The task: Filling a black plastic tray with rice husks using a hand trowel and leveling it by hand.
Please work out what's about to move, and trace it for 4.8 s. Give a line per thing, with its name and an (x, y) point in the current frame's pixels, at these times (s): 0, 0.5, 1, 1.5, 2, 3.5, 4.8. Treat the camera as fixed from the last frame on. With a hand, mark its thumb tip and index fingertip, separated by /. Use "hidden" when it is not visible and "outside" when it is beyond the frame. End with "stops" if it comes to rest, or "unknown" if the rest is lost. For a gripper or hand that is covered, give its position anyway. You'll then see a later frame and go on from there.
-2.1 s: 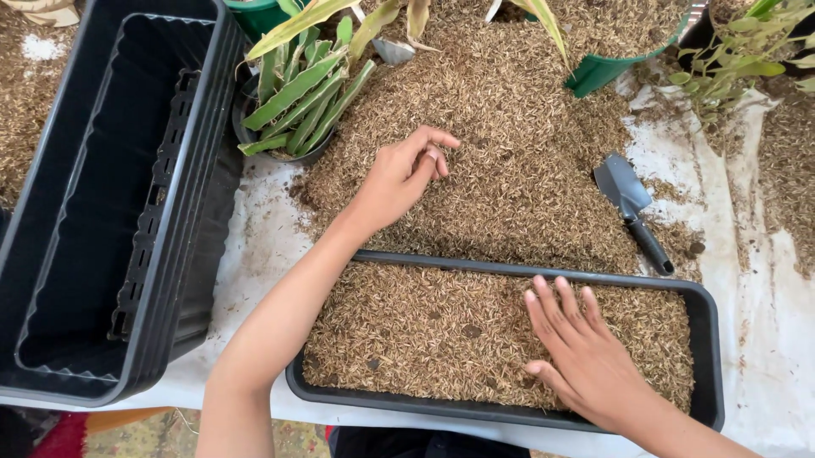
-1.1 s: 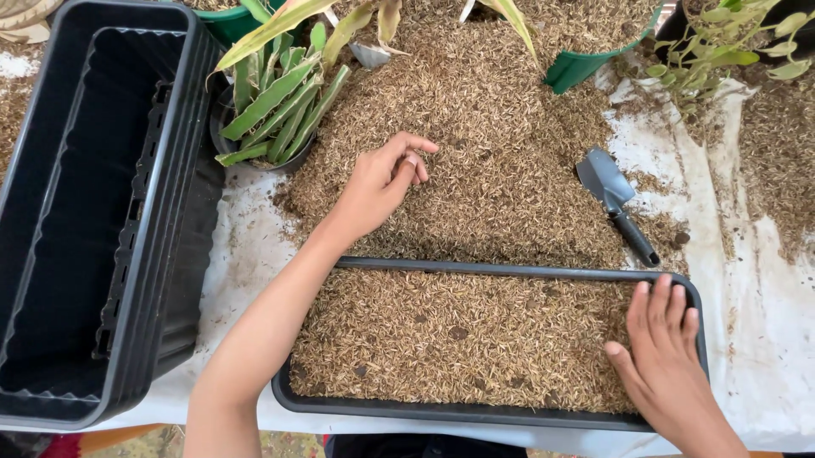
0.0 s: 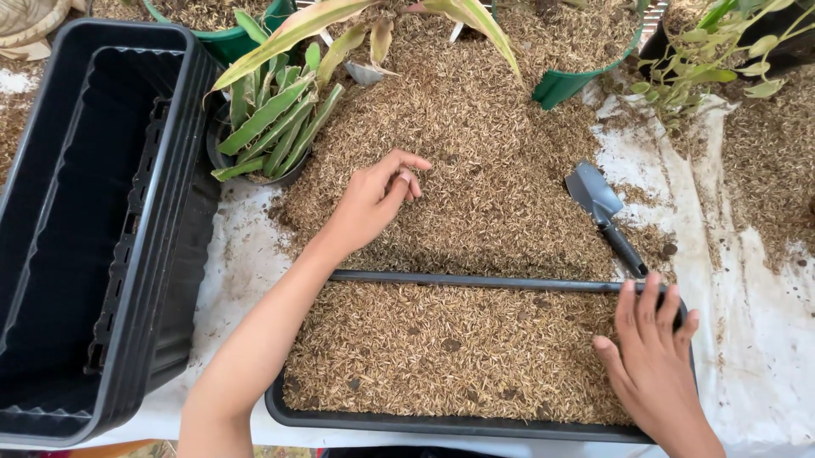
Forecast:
black hand trowel: (600, 214) (600, 213) (655, 132) (646, 65) (618, 47) (656, 173) (613, 177)
right hand: (600, 339)/(629, 280) (612, 245)/(631, 248) (677, 163)/(691, 146) (700, 83)/(707, 68) (677, 48)/(678, 40) (681, 191)/(689, 182) (618, 177)/(618, 165)

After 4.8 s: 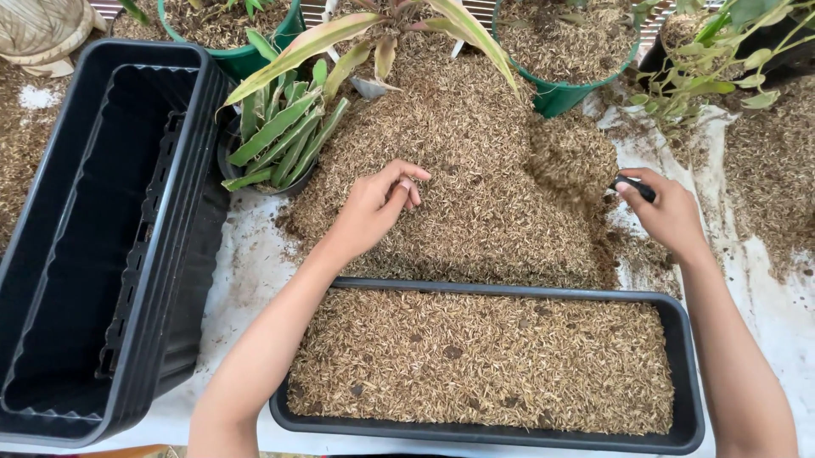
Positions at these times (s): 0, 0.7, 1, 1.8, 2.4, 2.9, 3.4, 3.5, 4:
black hand trowel: (614, 186) (635, 200) (631, 220) (430, 326) (441, 322) (643, 187) (733, 271) (715, 281) (600, 224)
left hand: (405, 187)/(427, 180) (402, 186)/(424, 177) (397, 181)/(421, 172) (390, 169)/(409, 160) (391, 174)/(411, 164) (397, 179)/(418, 170) stops
right hand: (619, 186)/(619, 174) (641, 204)/(644, 193) (638, 232)/(636, 214) (443, 335)/(431, 309) (489, 329)/(471, 310) (682, 213)/(687, 190) (758, 279)/(756, 267) (743, 288)/(742, 276) (593, 222)/(592, 213)

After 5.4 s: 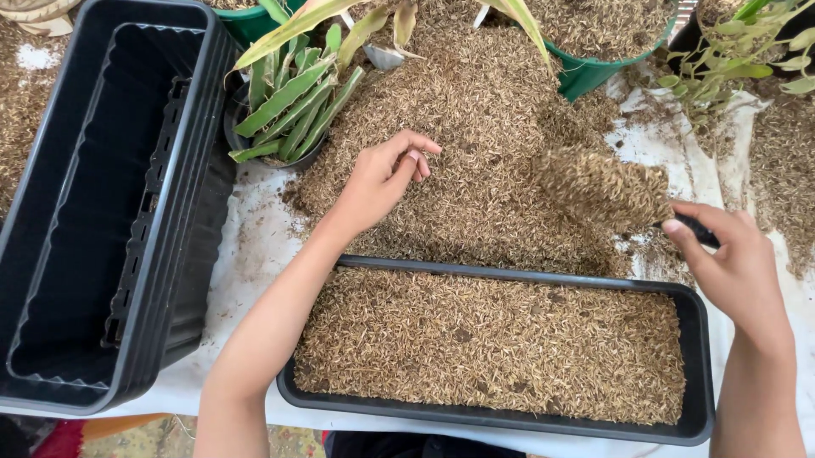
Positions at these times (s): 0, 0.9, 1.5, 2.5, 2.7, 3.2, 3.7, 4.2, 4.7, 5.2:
black hand trowel: (662, 216) (606, 269) (680, 203) (637, 189) (654, 198) (682, 275) (683, 269) (608, 217) stops
right hand: (669, 227)/(670, 209) (658, 290)/(663, 265) (718, 220)/(719, 213) (648, 191)/(642, 177) (667, 201)/(659, 189) (700, 290)/(685, 265) (734, 284)/(731, 258) (665, 247)/(654, 214) (577, 384)/(548, 337) (628, 394)/(613, 327)

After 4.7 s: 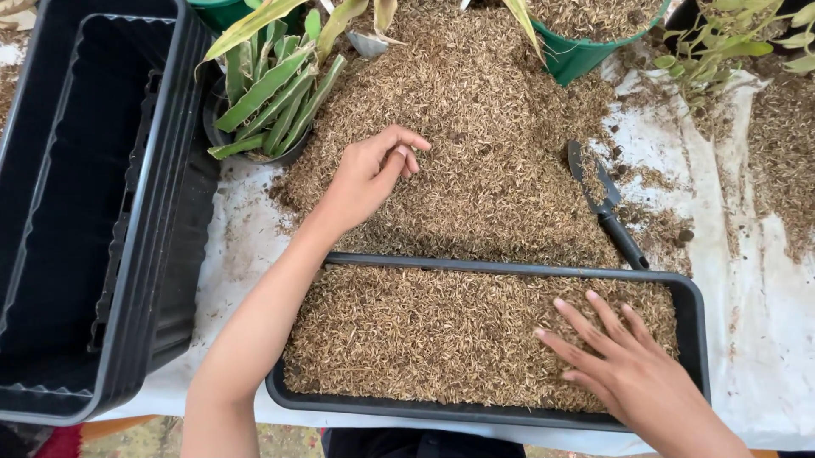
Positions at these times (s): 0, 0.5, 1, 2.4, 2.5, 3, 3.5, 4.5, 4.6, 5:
left hand: (402, 154)/(426, 151) (401, 154)/(428, 151) (403, 154)/(430, 151) (400, 150)/(425, 148) (399, 149)/(424, 147) (386, 139)/(414, 133) (385, 139)/(413, 132) (394, 142)/(418, 137) stops
right hand: (571, 378)/(542, 332) (623, 386)/(608, 319) (616, 383)/(603, 320) (446, 394)/(407, 354) (429, 385)/(388, 347) (346, 389)/(314, 349) (331, 369)/(311, 317) (348, 404)/(317, 341) (356, 409)/(324, 342) (401, 438)/(362, 373)

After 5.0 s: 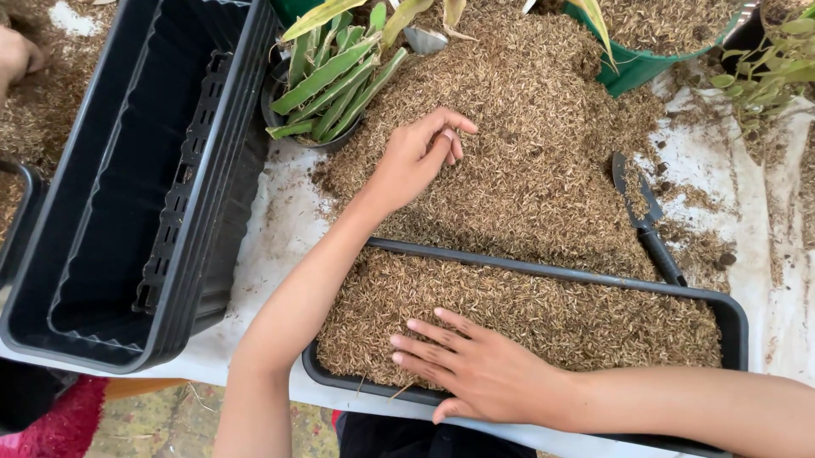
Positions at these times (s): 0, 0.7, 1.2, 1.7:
left hand: (448, 138)/(472, 134) (448, 139)/(472, 134) (419, 116)/(448, 106) (424, 122)/(449, 113)
right hand: (429, 426)/(395, 358) (383, 435)/(351, 368) (357, 343)/(343, 283) (360, 408)/(330, 348)

